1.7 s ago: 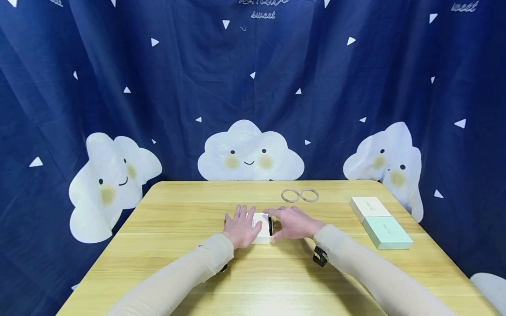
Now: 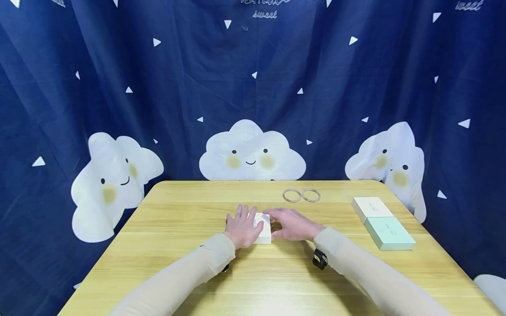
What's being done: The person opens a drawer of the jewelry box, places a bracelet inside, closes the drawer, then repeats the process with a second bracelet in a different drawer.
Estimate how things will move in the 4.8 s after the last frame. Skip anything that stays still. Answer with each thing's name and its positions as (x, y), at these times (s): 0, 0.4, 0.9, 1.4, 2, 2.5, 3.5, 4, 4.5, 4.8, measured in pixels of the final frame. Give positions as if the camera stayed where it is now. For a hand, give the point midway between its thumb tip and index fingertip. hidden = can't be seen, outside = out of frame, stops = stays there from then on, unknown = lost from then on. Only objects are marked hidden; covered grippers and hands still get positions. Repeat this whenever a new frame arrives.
white drawer-style jewelry box: (257, 228) (257, 228) (257, 228) (257, 228) (257, 228) (256, 229) (241, 227) (231, 226) (223, 226) (221, 226)
right hand: (265, 226) (265, 226) (266, 225) (269, 224) (264, 223) (261, 228) (246, 227) (235, 226) (227, 226) (225, 227)

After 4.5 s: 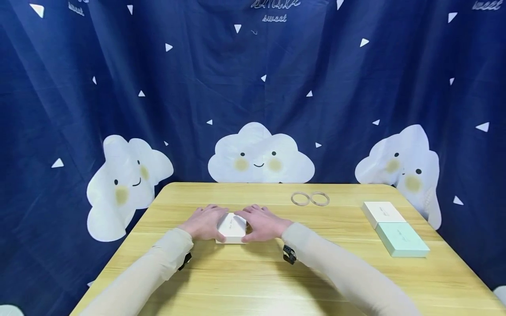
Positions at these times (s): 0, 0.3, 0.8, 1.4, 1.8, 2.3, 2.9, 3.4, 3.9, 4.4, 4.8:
left hand: (226, 226) (224, 227) (227, 226) (231, 215) stops
right hand: (235, 228) (233, 229) (234, 229) (253, 229) (262, 230) (270, 230) (288, 230) (312, 230) (340, 228) (367, 231) (382, 237)

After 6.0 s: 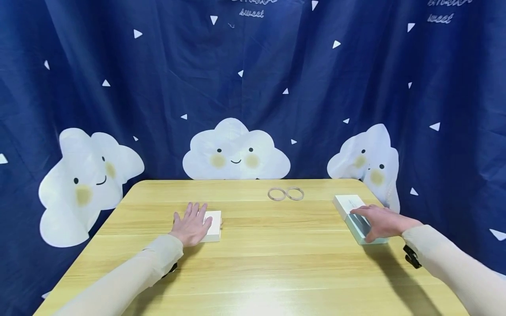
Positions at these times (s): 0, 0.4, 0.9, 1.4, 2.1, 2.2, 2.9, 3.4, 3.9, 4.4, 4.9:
mint green drawer-style jewelry box: (367, 229) (367, 229) (367, 229) (367, 228) (367, 229) (367, 229) (360, 225) (346, 221) (331, 218) (319, 217) (305, 217)
right hand: (357, 229) (357, 229) (357, 230) (354, 230) (356, 229) (356, 230) (350, 225) (334, 222) (321, 218) (307, 217) (293, 217)

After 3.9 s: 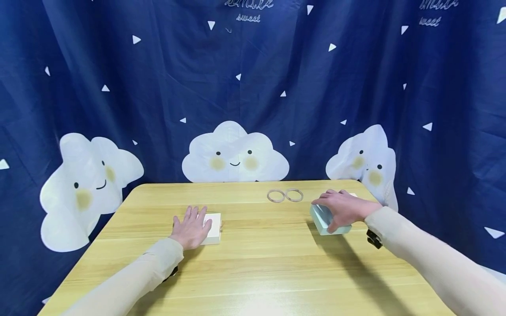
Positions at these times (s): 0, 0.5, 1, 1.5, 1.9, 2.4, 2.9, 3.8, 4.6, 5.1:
mint green drawer-style jewelry box: (330, 219) (317, 218) (303, 218) (292, 218) (285, 217) (277, 218) (271, 217) (267, 219) stops
right hand: (319, 219) (306, 218) (292, 218) (280, 218) (273, 218) (265, 218) (259, 218) (254, 221) (254, 221) (259, 220)

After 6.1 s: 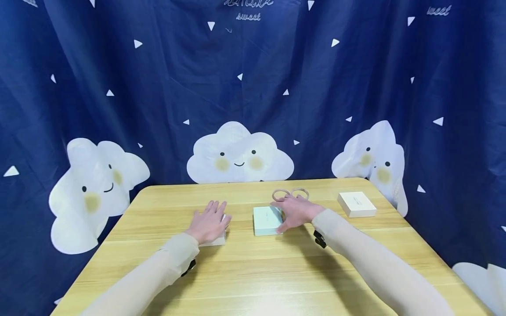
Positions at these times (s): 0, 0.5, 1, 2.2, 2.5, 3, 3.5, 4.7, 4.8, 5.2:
left hand: (226, 209) (249, 207) unknown
right hand: (271, 219) (278, 222) (282, 221) (284, 223) (284, 223) (283, 223) stops

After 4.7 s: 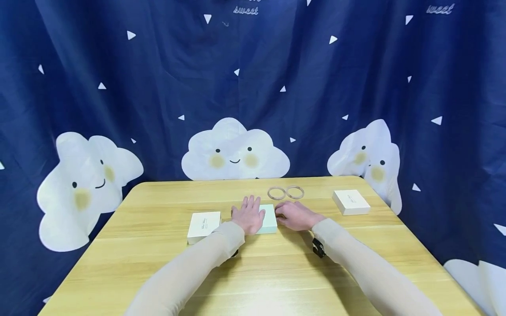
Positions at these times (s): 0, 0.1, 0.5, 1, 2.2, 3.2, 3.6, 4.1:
right hand: (275, 221) (275, 221) (275, 221) (277, 221) (294, 221) (299, 220) (296, 213) (288, 201)

